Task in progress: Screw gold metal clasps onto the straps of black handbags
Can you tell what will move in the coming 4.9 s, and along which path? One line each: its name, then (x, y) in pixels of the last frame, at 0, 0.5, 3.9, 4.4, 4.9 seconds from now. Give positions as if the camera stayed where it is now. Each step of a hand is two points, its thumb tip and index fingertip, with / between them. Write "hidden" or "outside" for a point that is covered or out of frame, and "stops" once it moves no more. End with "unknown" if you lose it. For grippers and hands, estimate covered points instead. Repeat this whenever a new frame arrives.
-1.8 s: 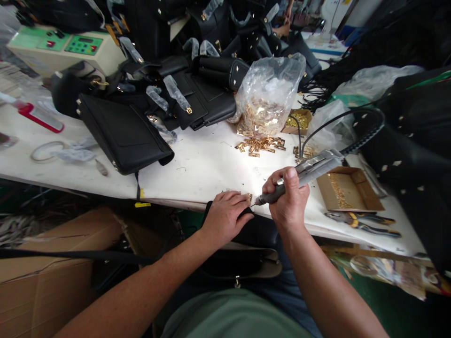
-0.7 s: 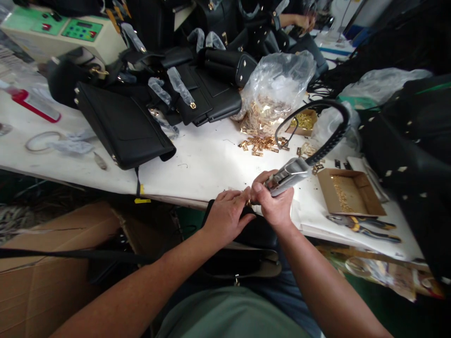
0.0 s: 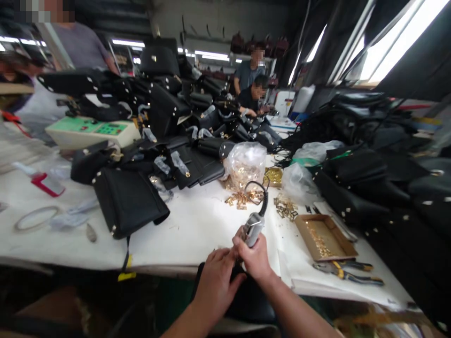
grey electric screwdriver: (252, 231) (268, 206) (254, 228) stops
black handbag: (216, 148) (216, 148) (216, 148) (204, 144) (238, 143)
left hand: (239, 272)/(242, 251) (241, 271)/(243, 248) (248, 255)/(243, 266) unknown
right hand: (234, 237)/(241, 245) (251, 216)/(254, 220) (216, 174)/(217, 163) (212, 147)/(211, 145) (265, 154)/(266, 148)

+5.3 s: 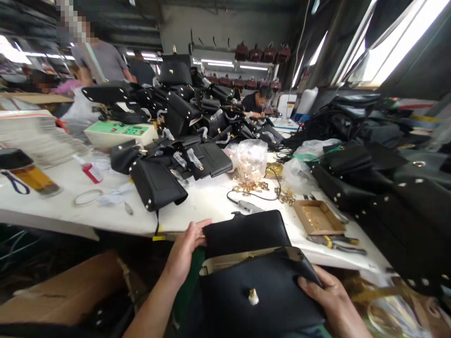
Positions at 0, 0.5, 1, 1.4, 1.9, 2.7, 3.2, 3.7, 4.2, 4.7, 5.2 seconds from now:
black handbag: (257, 280) (252, 304) (256, 295) (253, 277) (253, 277) (255, 280) (250, 265) (251, 247) (252, 248) (247, 264) (248, 277)
gold metal clasp: hidden hidden hidden hidden hidden hidden hidden hidden (259, 186) (259, 203) (254, 226)
left hand: (194, 223)/(208, 219) (242, 238)/(241, 230) (261, 239)/(252, 215) (248, 243)/(251, 241) (247, 237)/(251, 238) (251, 236)/(248, 247) (243, 232)/(240, 242) (242, 230)/(239, 241) (243, 229)/(240, 240) (242, 239)/(242, 246) (245, 239)/(246, 240)
right hand: (299, 278)/(291, 270) (293, 310)/(281, 292) (270, 246)/(268, 232) (255, 228)/(257, 239) (252, 235)/(249, 233) (303, 248)/(298, 246) (268, 200)/(266, 201) (259, 191)/(258, 192) (259, 192)/(259, 193) (262, 205)/(259, 207) (258, 227)/(253, 224)

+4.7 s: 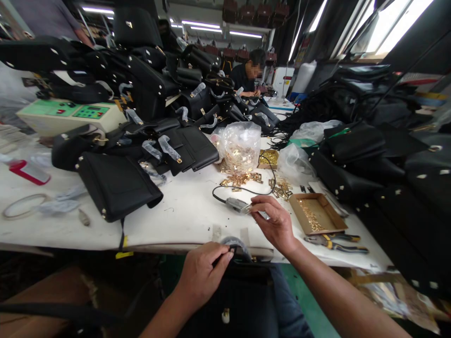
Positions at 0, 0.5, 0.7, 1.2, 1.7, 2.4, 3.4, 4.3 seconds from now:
black handbag: (233, 302) (232, 318) (234, 328) (230, 324) (229, 322) (231, 320) stops
gold metal clasp: (249, 208) (243, 241) (241, 250) (236, 249) (236, 247) stops
left hand: (229, 253)/(229, 261) (232, 256)/(234, 255) (233, 255)/(237, 253) (233, 252)/(238, 248) (234, 253)/(237, 244) (236, 250)/(238, 248) stops
right hand: (254, 210)/(250, 213) (249, 242)/(242, 238) (245, 247)/(241, 236) (239, 257)/(238, 246) (240, 250)/(238, 244) (241, 249)/(240, 239) (242, 256)/(238, 247) (245, 257)/(238, 243)

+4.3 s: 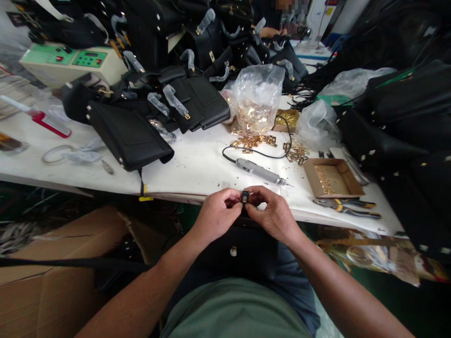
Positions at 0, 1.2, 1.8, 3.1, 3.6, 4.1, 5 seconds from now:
black handbag: (235, 250) (236, 249) (237, 249) (248, 263) (241, 247) (239, 244) (242, 233)
gold metal clasp: (245, 197) (245, 196) (246, 199) (251, 227) (241, 214) (243, 209) (243, 195)
left hand: (240, 206)/(246, 200) (244, 200)/(243, 200) (245, 201)/(245, 201) (245, 235)/(251, 220) (235, 226)/(239, 203) (243, 225)/(235, 221) (240, 208)/(244, 203)
right hand: (250, 207)/(244, 195) (250, 202)/(244, 202) (251, 201)/(246, 205) (252, 219)/(249, 221) (243, 210)/(241, 211) (248, 207)/(244, 208) (247, 194)/(243, 195)

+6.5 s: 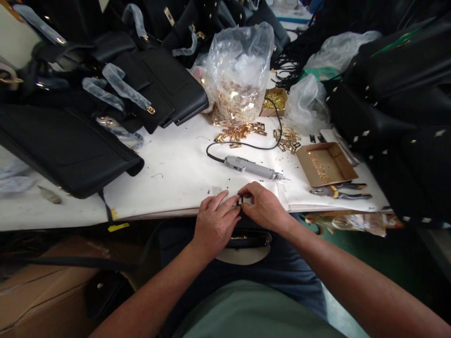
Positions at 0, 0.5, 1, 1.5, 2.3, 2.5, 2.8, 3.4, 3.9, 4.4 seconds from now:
gold clasp backing plate: hidden hidden hidden hidden (270, 171) (247, 197) (245, 196) (241, 201) stops
right hand: (246, 205)/(240, 195) (245, 205)/(240, 198) (261, 192)/(257, 186) (285, 145)/(283, 143) (270, 169)/(270, 168) (252, 201)/(249, 203) (249, 202)/(245, 199) (243, 195)/(243, 197) (239, 198)/(238, 202) (239, 197)/(240, 200)

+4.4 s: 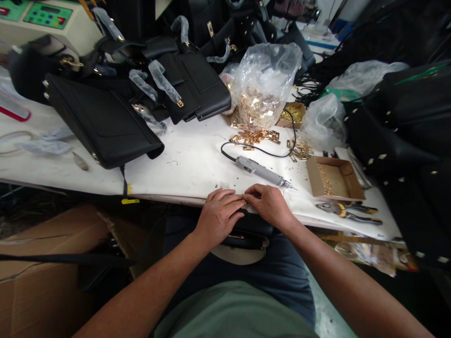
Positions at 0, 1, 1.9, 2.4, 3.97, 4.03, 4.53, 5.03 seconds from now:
right hand: (245, 196)/(245, 199) (250, 200)/(247, 197) (249, 209)/(245, 198) (250, 205)/(245, 200) (251, 205)/(244, 199) (250, 205)/(244, 200) (247, 208)/(243, 206) (260, 180)/(256, 170)

